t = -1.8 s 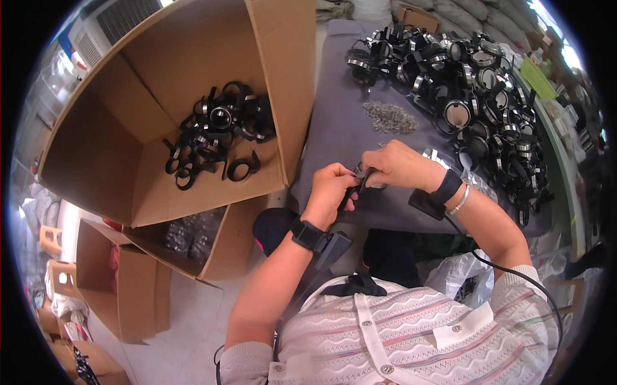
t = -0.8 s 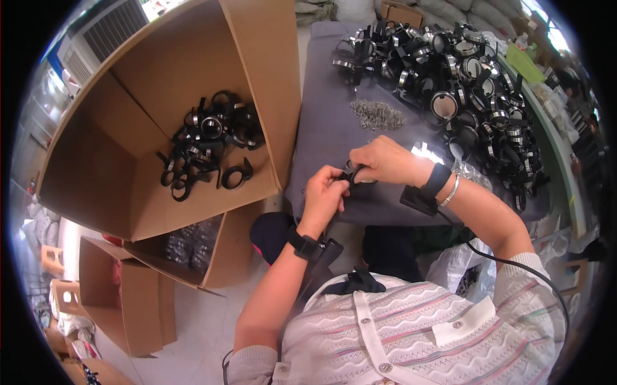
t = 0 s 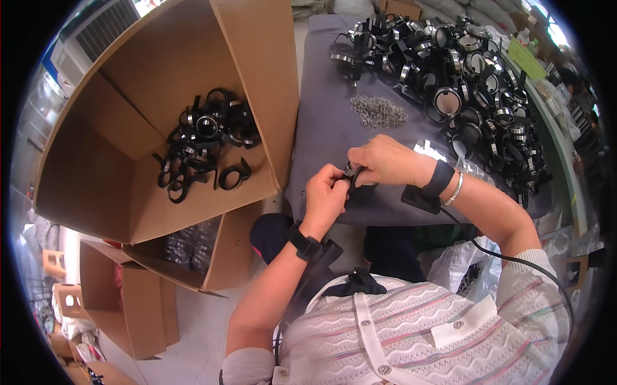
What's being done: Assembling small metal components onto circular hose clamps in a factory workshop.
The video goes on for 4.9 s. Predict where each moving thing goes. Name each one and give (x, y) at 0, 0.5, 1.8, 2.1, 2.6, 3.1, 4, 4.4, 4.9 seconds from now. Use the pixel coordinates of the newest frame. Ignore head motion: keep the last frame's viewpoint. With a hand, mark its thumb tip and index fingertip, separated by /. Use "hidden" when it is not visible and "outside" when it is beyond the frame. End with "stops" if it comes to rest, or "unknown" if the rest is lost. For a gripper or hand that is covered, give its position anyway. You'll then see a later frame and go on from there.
black ring clamp with handle and metal lid: (353, 176) (353, 178) (356, 161) (355, 162) (358, 163) (363, 170) (357, 169) (349, 176) (348, 173)
left hand: (348, 182)/(346, 183) (351, 186)/(341, 178) (353, 176)/(352, 172) (353, 170)/(353, 171) (349, 170)/(349, 172) (348, 174)/(346, 175) (349, 178)/(349, 180) (352, 183)/(344, 175) (349, 178)/(341, 172)
right hand: (363, 181)/(362, 167) (360, 179)/(360, 167) (365, 179)/(369, 177) (363, 174)/(368, 173) (383, 161)/(385, 158) (396, 184)/(392, 172) (366, 179)/(363, 167) (357, 181)/(362, 171) (352, 176)/(352, 166)

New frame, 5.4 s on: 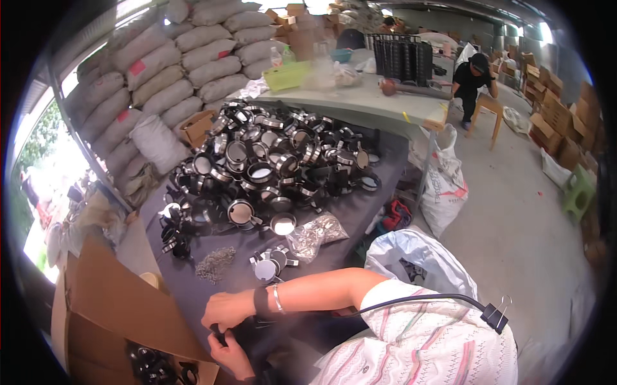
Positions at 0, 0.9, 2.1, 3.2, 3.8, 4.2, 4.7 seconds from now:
black ring clamp with handle and metal lid: (219, 332) (227, 328) (215, 152) hidden hidden hidden hidden
black ring clamp with handle and steel band: (188, 376) (188, 376) (188, 376) (180, 360) (200, 381) (226, 317) (226, 317)
left hand: (227, 330)/(223, 333) (223, 335)/(220, 329) (232, 331)/(230, 326) (188, 360)/(183, 358) outside (233, 337)/(229, 334) (232, 324)/(221, 314)
right hand: (224, 329)/(216, 325) (234, 317)/(234, 318) (214, 163)/(216, 157) (253, 322)/(248, 314) (245, 322)/(244, 323) (232, 332)/(237, 334) (267, 302)/(261, 293)

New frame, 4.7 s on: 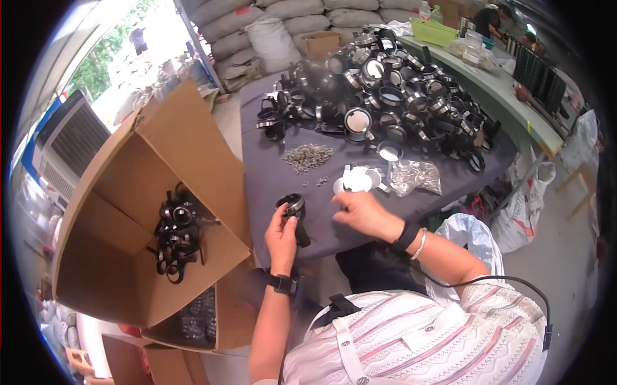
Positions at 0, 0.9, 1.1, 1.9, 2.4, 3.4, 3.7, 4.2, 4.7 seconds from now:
shiny round metal lid with tab: hidden (358, 172) (358, 172) (306, 189) (286, 202) stops
left hand: (294, 218)/(288, 204) (305, 221)/(293, 206) (306, 221)/(293, 205) (306, 221)/(281, 202) (306, 223)/(282, 202) (289, 216)/(291, 207) stops
right hand: (340, 213)/(339, 202) (374, 170)/(372, 167) (373, 170)/(372, 166) (322, 195)/(321, 191) (306, 210)/(305, 205) (311, 182)/(312, 177) (309, 180)/(309, 179) (304, 217)/(301, 212) (299, 224)/(296, 217)

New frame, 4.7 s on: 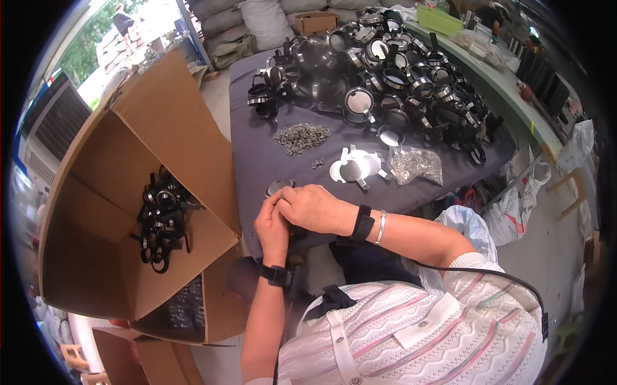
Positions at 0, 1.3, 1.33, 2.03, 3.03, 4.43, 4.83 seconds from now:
right hand: (293, 211)/(290, 203) (394, 162)/(396, 159) (393, 161)/(396, 157) (298, 191)/(296, 192) (317, 208)/(313, 205) (294, 194)/(293, 196) (294, 199)/(295, 203)

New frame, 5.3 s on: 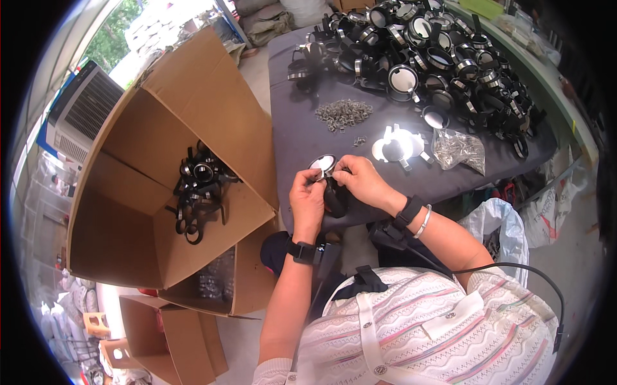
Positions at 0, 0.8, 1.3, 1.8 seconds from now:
black ring clamp with handle and steel band: (325, 170) (327, 169) (337, 165) (341, 168)
shiny round metal lid with tab: (323, 165) (326, 164) (336, 158) (339, 162)
left hand: (321, 180)/(319, 171) (324, 177)/(323, 170) (333, 173)/(332, 166) (333, 174)/(333, 167)
right hand: (335, 174)/(339, 175) (335, 169)/(339, 171) (341, 163)/(344, 164) (345, 165)/(351, 159)

